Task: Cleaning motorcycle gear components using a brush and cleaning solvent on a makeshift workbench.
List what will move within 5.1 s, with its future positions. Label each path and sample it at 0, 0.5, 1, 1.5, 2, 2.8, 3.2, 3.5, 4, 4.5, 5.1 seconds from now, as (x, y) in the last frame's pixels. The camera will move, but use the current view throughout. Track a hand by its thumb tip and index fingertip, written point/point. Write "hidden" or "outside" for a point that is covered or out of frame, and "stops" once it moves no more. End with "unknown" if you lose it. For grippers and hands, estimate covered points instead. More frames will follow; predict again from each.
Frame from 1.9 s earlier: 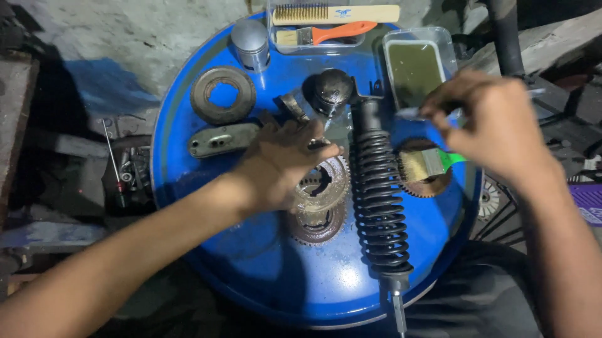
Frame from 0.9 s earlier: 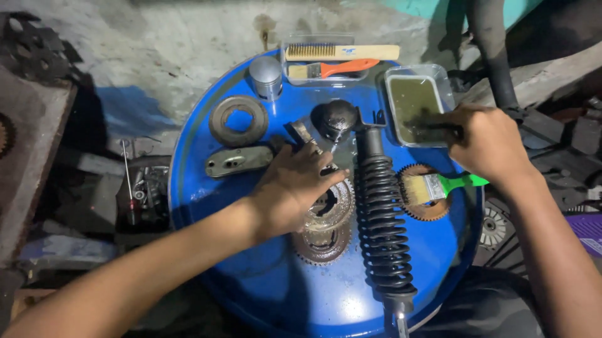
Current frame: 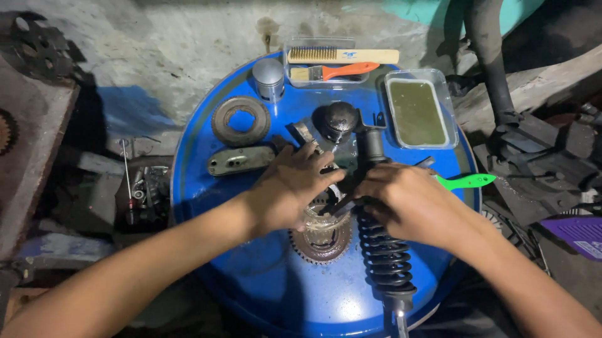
small black-handled cleaning brush: (372, 191) (367, 201) (367, 201) (367, 202) (367, 202) (367, 202) (367, 202) (366, 202) (367, 202) (371, 197) (349, 210)
right hand: (369, 215)/(363, 204) (369, 218)/(367, 209) (368, 216)/(369, 212) (368, 219)/(368, 213) (376, 212)/(374, 212) (369, 211)/(374, 216) (369, 212)/(370, 216) (369, 213)/(372, 215) (370, 213)/(374, 213) (375, 210)/(380, 208) (345, 227)/(346, 229)

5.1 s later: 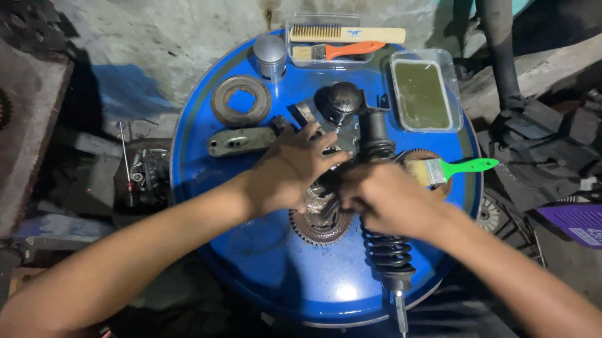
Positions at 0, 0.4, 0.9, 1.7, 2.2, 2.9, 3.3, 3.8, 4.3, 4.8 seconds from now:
small black-handled cleaning brush: (350, 192) (350, 186) (366, 169) (371, 168) (350, 186) (381, 175) (450, 130) (451, 110) (457, 103) (452, 111)
left hand: (298, 206)/(346, 156) (298, 205)/(346, 157) (301, 208)/(336, 152) (302, 211)/(333, 153) (299, 209)/(335, 152) (299, 213)/(334, 151) (319, 226)/(338, 145) (317, 219)/(333, 162) (300, 217)/(341, 155) (305, 180)/(345, 161)
right hand: (347, 208)/(347, 211) (344, 203)/(348, 202) (355, 182)/(359, 185) (372, 193)/(376, 186) (341, 204)/(343, 199) (376, 183)/(379, 176) (424, 155)/(417, 128) (455, 124)/(441, 106) (467, 113)/(455, 93) (460, 124)/(445, 104)

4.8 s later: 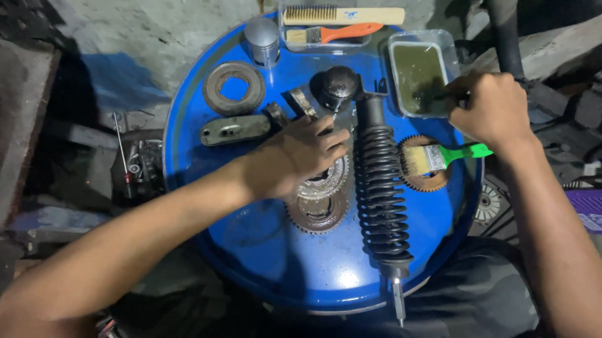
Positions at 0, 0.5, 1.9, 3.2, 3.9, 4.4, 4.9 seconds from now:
small black-handled cleaning brush: (455, 95) (371, 161) (366, 169) (361, 143) (354, 145) (355, 167) (364, 146)
left hand: (302, 169)/(343, 150) (293, 208)/(340, 137) (286, 202)/(341, 140) (290, 207)/(330, 131) (293, 195)/(325, 123) (291, 197)/(326, 119) (293, 199)/(328, 115)
right hand: (463, 108)/(447, 88) (372, 171)/(363, 178) (361, 182)/(363, 177) (339, 161)/(353, 165) (345, 167)/(351, 159) (355, 197)/(348, 181) (360, 173)/(366, 162)

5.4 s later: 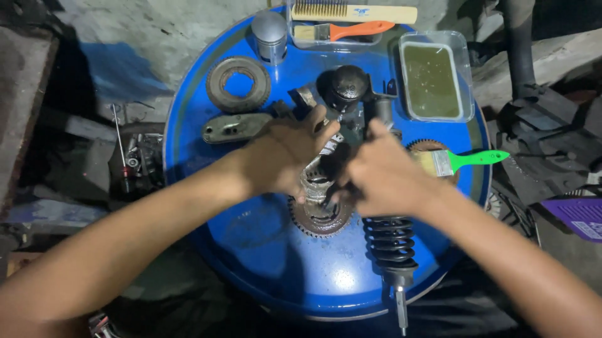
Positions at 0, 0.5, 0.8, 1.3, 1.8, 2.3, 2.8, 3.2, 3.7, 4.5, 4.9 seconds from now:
small black-handled cleaning brush: (348, 177) (371, 149) (377, 144) (359, 166) (366, 153) (400, 141) (462, 101) (452, 100) (436, 91) (375, 166) (366, 177)
large steel gear: (319, 176) (322, 169) (321, 169) (322, 169) (320, 167) (329, 174) (356, 125) (349, 130) (328, 164) (325, 176) (320, 176)
left hand: (297, 201)/(335, 122) (297, 200)/(335, 121) (298, 204)/(338, 118) (303, 201)/(341, 118) (307, 151)/(306, 139) (316, 157)/(325, 153) (322, 104)/(331, 85) (321, 106)/(331, 93) (310, 136)/(325, 139) (321, 148)/(331, 139) (326, 161)/(324, 141)
right hand: (350, 203)/(348, 192) (359, 174)/(372, 164) (365, 162)/(375, 151) (350, 183)/(362, 176) (355, 170)/(366, 163) (382, 160)/(403, 147) (442, 95)/(443, 109) (434, 100)/(439, 105) (433, 93)/(438, 91) (379, 184)/(376, 186) (365, 196)/(363, 199)

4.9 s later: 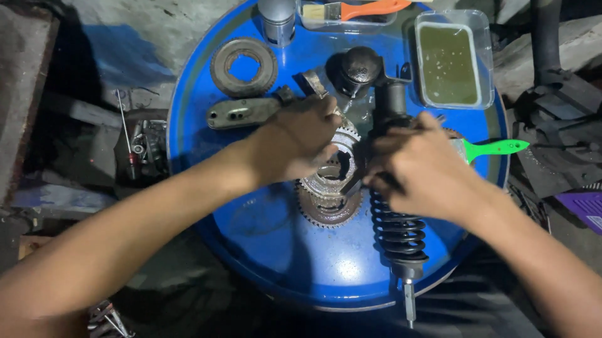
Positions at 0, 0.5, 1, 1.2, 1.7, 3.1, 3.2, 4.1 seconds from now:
small black-handled cleaning brush: (376, 165) (391, 155) (390, 153) (374, 172) (389, 159) (384, 168) (378, 168) (398, 148)
left hand: (334, 148)/(332, 128) (316, 203)/(353, 135) (330, 211)/(352, 133) (311, 204)/(351, 137) (311, 208)/(353, 133) (310, 205)/(356, 131) stops
right hand: (375, 186)/(372, 188) (383, 169)/(396, 171) (391, 169)/(388, 181) (365, 181)/(379, 192) (382, 171)/(378, 182) (379, 176)/(379, 191) (381, 180)/(367, 197) (391, 155)/(404, 169)

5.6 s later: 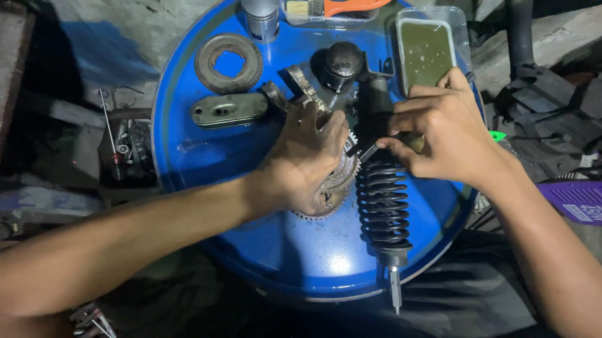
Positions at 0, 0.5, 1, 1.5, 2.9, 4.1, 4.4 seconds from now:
small black-handled cleaning brush: (390, 134) (389, 137) (363, 150) (344, 169) (370, 144) (374, 137) (376, 133)
large steel gear: (330, 165) (330, 158) (315, 160) (310, 164) (315, 160) stops
left hand: (338, 197)/(331, 127) (317, 203)/(345, 122) (296, 209)/(334, 127) (298, 212)/(329, 129) (293, 204)/(335, 128) (289, 196)/(324, 127) (293, 198)/(327, 128)
right hand: (377, 143)/(395, 142) (375, 146)/(389, 143) (352, 165)/(371, 164) (330, 185)/(341, 188) (369, 155)/(370, 164) (363, 157)/(372, 155) (365, 150)/(375, 148)

